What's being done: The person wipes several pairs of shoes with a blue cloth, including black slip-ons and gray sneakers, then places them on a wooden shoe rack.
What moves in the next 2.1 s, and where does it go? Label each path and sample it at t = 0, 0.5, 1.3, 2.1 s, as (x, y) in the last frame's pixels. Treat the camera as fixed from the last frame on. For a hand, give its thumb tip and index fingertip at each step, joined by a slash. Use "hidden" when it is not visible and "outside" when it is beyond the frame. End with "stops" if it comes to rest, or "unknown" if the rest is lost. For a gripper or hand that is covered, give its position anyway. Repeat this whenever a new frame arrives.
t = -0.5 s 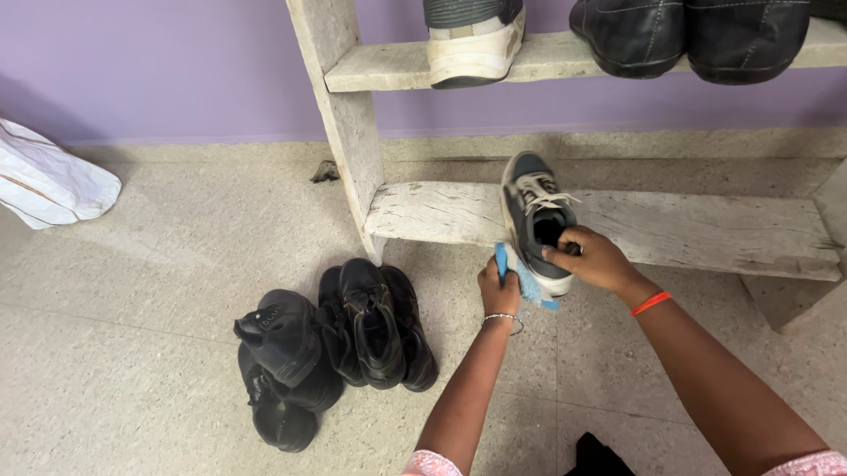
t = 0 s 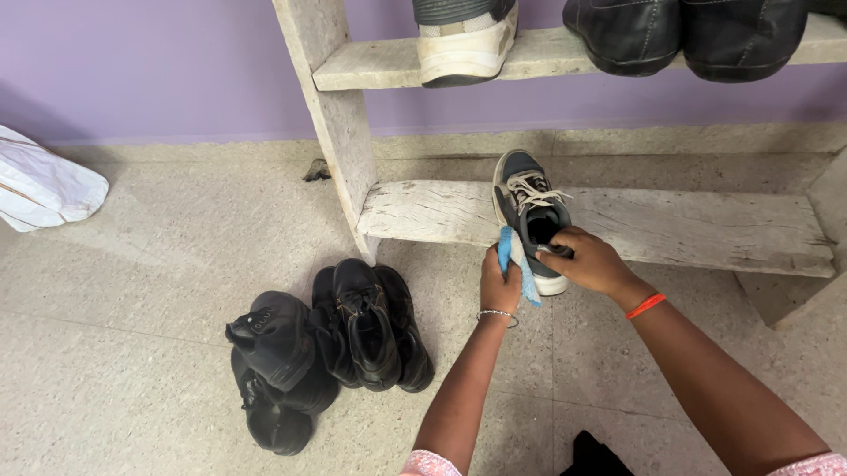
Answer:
gray sneaker with white laces: (531, 218) (532, 215) (530, 216) (544, 207)
blue and white cloth: (516, 262) (517, 263) (577, 221) (593, 229)
left hand: (513, 264)/(506, 244) (509, 258)/(501, 243) (549, 246)/(534, 219) (553, 277)/(557, 271)
right hand: (540, 258)/(549, 247) (539, 260)/(550, 251) (589, 209)/(586, 198) (605, 222)/(601, 212)

